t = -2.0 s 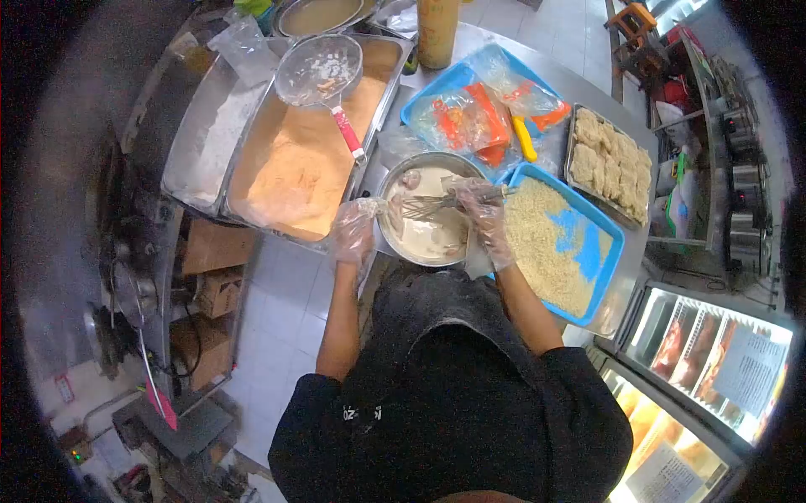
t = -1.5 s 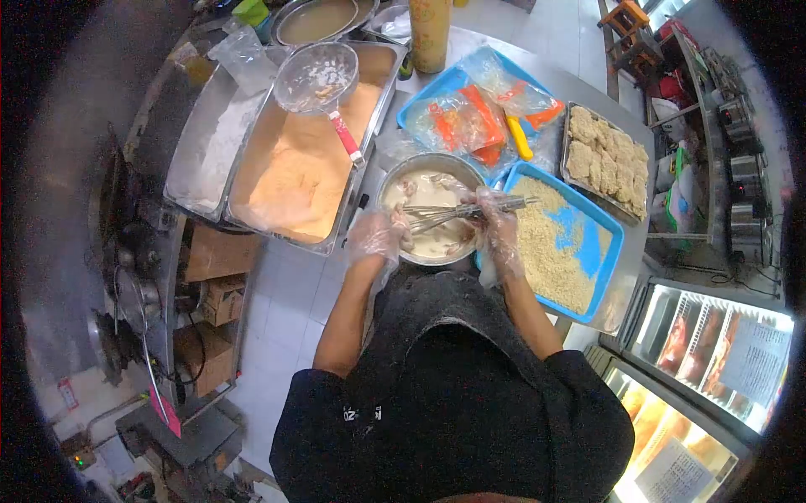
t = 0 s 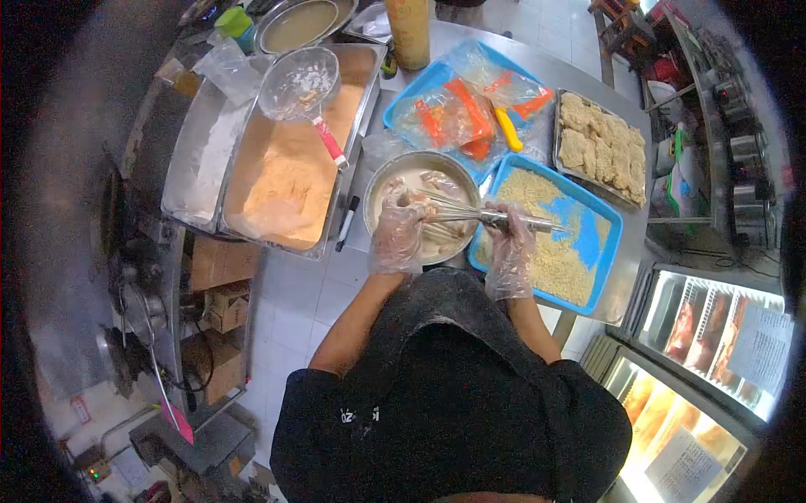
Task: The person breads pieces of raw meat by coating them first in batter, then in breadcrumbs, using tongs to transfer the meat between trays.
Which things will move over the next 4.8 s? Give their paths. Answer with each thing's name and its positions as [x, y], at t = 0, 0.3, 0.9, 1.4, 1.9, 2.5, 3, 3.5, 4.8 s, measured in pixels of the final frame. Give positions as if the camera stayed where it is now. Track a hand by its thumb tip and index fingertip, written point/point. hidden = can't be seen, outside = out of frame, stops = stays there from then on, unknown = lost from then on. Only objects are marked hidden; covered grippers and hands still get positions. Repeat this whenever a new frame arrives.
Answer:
metal wire whisk: [485, 216] [486, 217] [485, 215] [482, 217] [483, 216] [489, 213] [490, 215] [490, 209] [503, 207]
piece of coated raw meat: [411, 200] [418, 201] [416, 204] [414, 207] [416, 206] [414, 201] [403, 201] [403, 195] [394, 198]
left hand: [421, 217]/[429, 208] [411, 222]/[412, 206] [403, 214]/[399, 196] [397, 215]/[387, 203] [397, 212]/[392, 198] [401, 203]/[394, 192] [405, 194]/[395, 184] [410, 209]/[403, 196] [388, 192]/[391, 185]
right hand: [513, 210]/[507, 208] [515, 212]/[509, 208] [514, 213]/[508, 209] [508, 214]/[506, 207] [514, 214]/[513, 209] [507, 210]/[512, 205] [510, 216]/[515, 208] [519, 207]/[518, 204] [524, 204]/[528, 198]

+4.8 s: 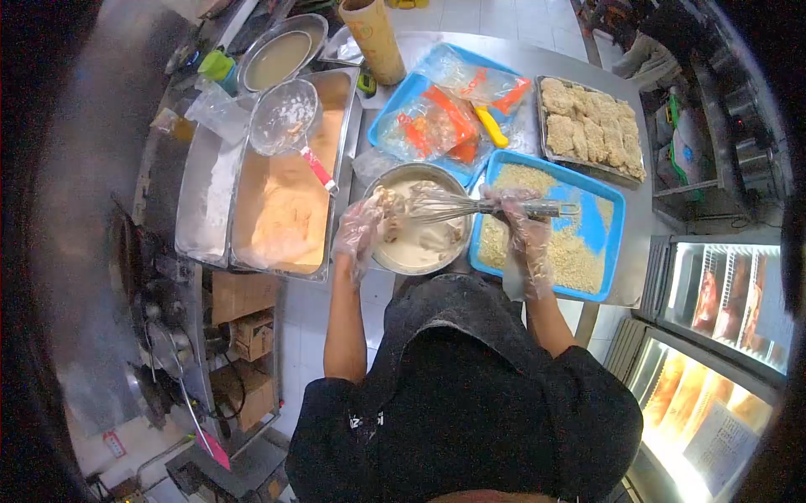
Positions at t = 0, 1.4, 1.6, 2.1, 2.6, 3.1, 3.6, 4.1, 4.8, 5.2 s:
metal wire whisk: [487, 206] [449, 210] stops
piece of coated raw meat: [389, 213] [386, 227] [386, 230] [374, 215] [493, 222] [548, 224] [548, 224] [548, 224] [545, 218] [533, 232]
left hand: [375, 209]/[378, 202] [376, 235]/[369, 229] [378, 234]/[377, 220] [379, 215]/[375, 208] [519, 238]/[518, 233] [389, 231]/[377, 223] [403, 229]/[394, 220] [409, 234]/[394, 223] stops
right hand: [505, 200]/[509, 193] [599, 223]/[605, 219] [621, 257]/[624, 258] [614, 263]/[617, 259] [619, 253]/[613, 241] [574, 247]/[582, 229] [554, 243]/[570, 221] [557, 224]/[569, 202] [535, 200]/[548, 184] [540, 223]/[559, 220]

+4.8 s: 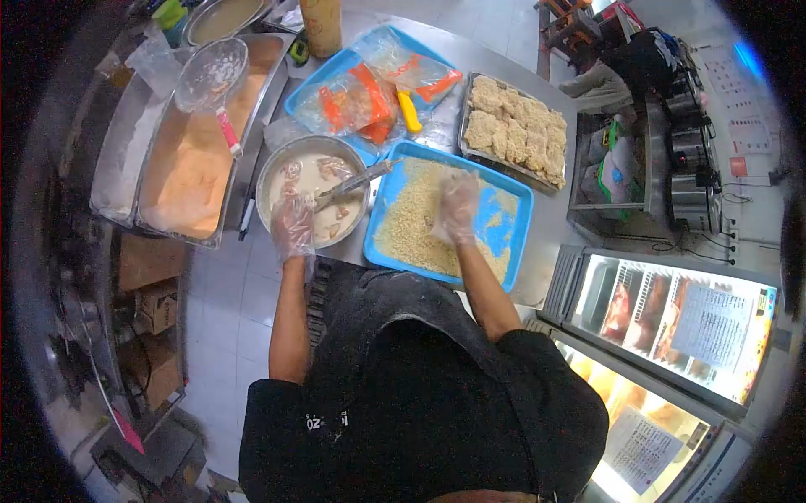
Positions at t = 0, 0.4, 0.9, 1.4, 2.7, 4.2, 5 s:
piece of coated raw meat: [448, 207] [436, 221] [453, 216] [435, 217] [434, 220] [433, 196] [421, 203]
right hand: [441, 188]/[457, 175] [443, 213]/[464, 213] [449, 220]/[467, 202] [452, 217]/[463, 212] [438, 236]/[454, 214] [414, 193]/[426, 175] [402, 217]/[410, 191]

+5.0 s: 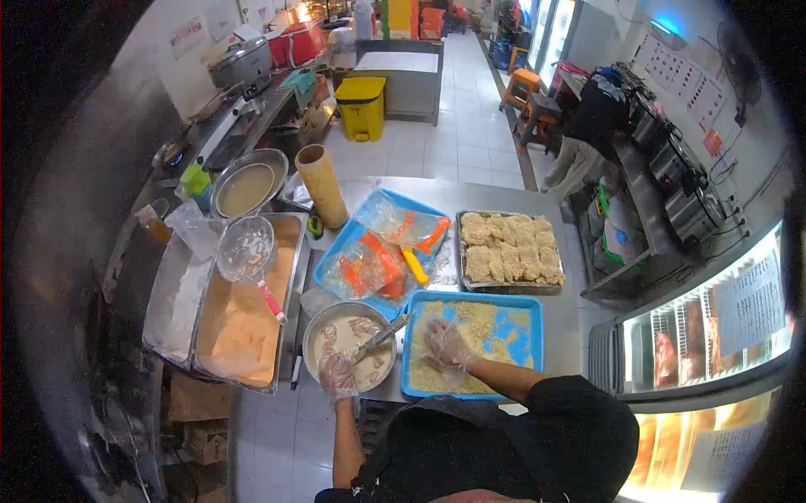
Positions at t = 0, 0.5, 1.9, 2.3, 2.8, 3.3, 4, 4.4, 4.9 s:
piece of coated raw meat: [441, 341] [440, 341] [453, 330] [449, 329] [445, 341] [446, 340] [456, 335] [450, 345] [476, 354]
right hand: [427, 356]/[429, 333] [429, 357]/[429, 334] [439, 330]/[444, 312] [434, 327]/[442, 307] [429, 355]/[433, 328] [430, 351]/[432, 325] [437, 338]/[444, 313] [427, 358]/[433, 327] [468, 351]/[472, 339]

